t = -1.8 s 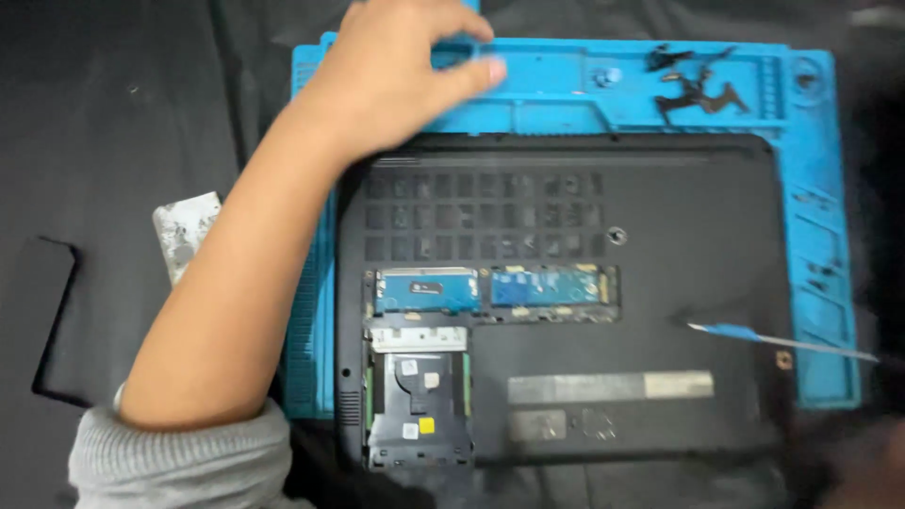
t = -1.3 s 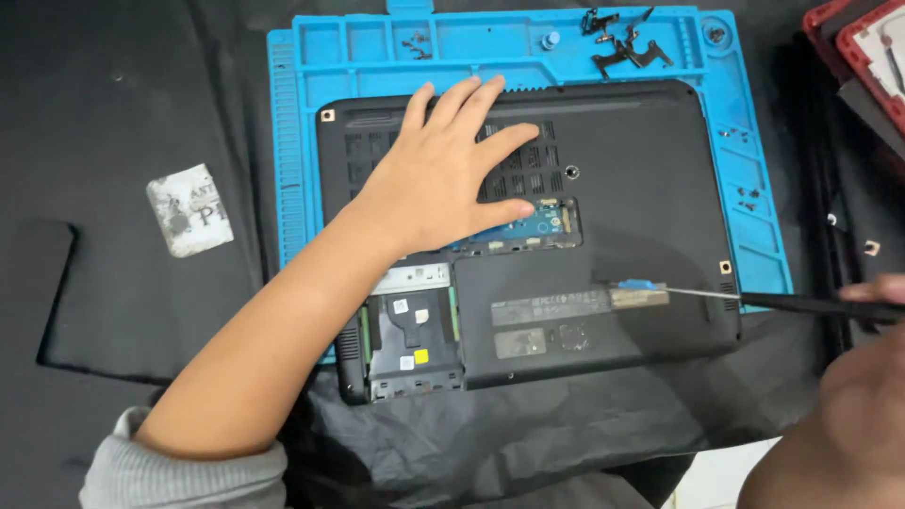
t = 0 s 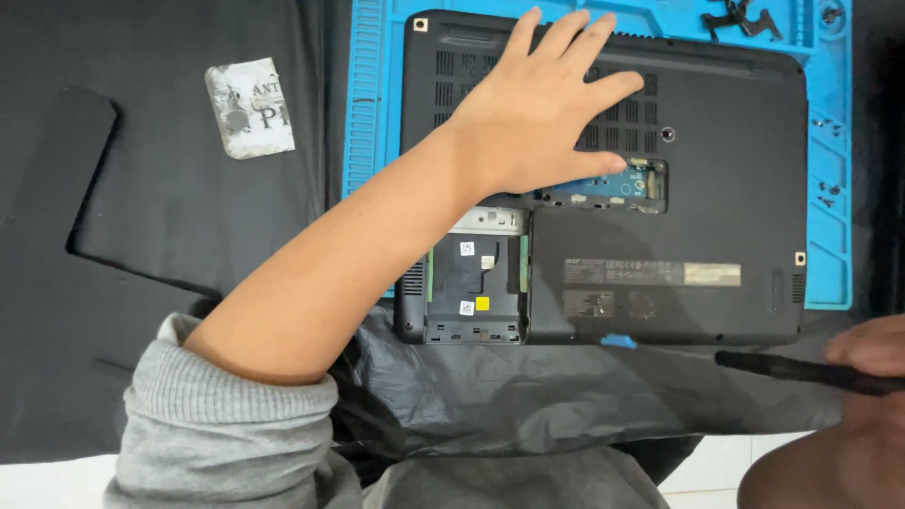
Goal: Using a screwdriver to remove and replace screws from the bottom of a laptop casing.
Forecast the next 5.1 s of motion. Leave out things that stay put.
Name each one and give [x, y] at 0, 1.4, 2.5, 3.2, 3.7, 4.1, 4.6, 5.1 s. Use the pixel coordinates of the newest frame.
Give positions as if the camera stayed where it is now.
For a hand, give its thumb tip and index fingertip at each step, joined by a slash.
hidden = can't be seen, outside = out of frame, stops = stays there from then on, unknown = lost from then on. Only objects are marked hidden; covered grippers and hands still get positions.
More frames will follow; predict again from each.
screwdriver with black and blue handle: [764, 363] [727, 369] [754, 378] [744, 412] [762, 420] [734, 409] [734, 415] [741, 424]
left hand: [614, 169]/[632, 77] [613, 165]/[637, 78] [709, 423]/[710, 359] [688, 436]/[725, 370] [629, 249]/[679, 177] stops
right hand: [902, 388]/[857, 379] [810, 400]/[819, 388] [757, 378]/[796, 329] [737, 439]/[869, 424] [723, 434]/outside [749, 425]/[799, 445] [737, 437]/[834, 395] [753, 431]/[869, 374]

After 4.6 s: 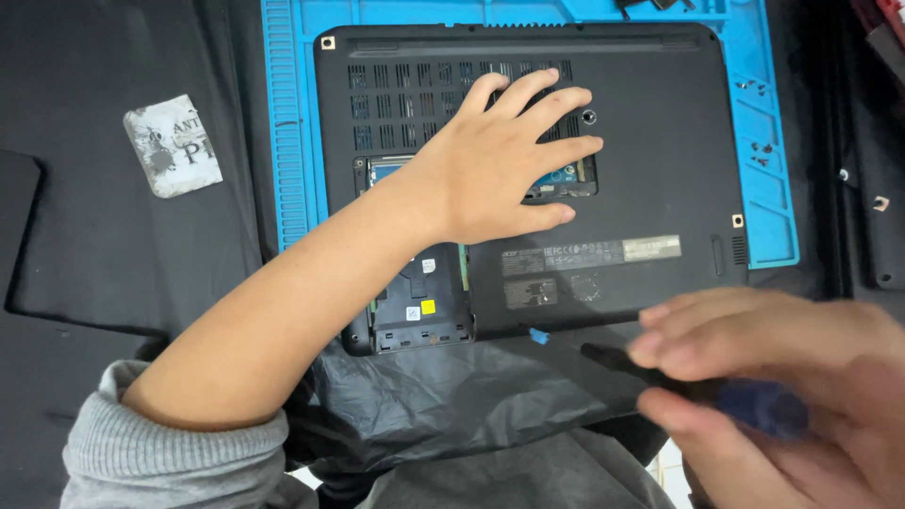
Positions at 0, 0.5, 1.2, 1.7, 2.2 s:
screwdriver with black and blue handle: [643, 368] [652, 375] [647, 365] [642, 386] [658, 378]
right hand: [659, 388]/[713, 332] [674, 379]/[741, 305] [662, 377]/[703, 323] [645, 401]/[716, 344] [683, 410]/[725, 364]

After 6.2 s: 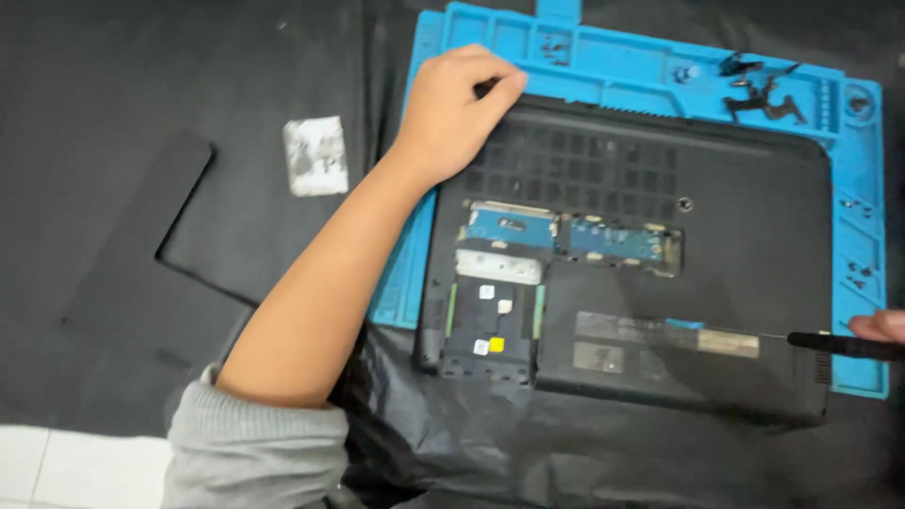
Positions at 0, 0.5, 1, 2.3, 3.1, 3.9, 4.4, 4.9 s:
screwdriver with black and blue handle: hidden [617, 329] [726, 280] [689, 280] [636, 251] [875, 199] hidden hidden
left hand: [522, 88]/[517, 87] [519, 86]/[509, 93] [494, 37]/[507, 72] [328, 10]/[432, 16] [526, 95]/[530, 73] [552, 152]/[544, 109] [566, 230]/[578, 98] [571, 239]/[590, 107]

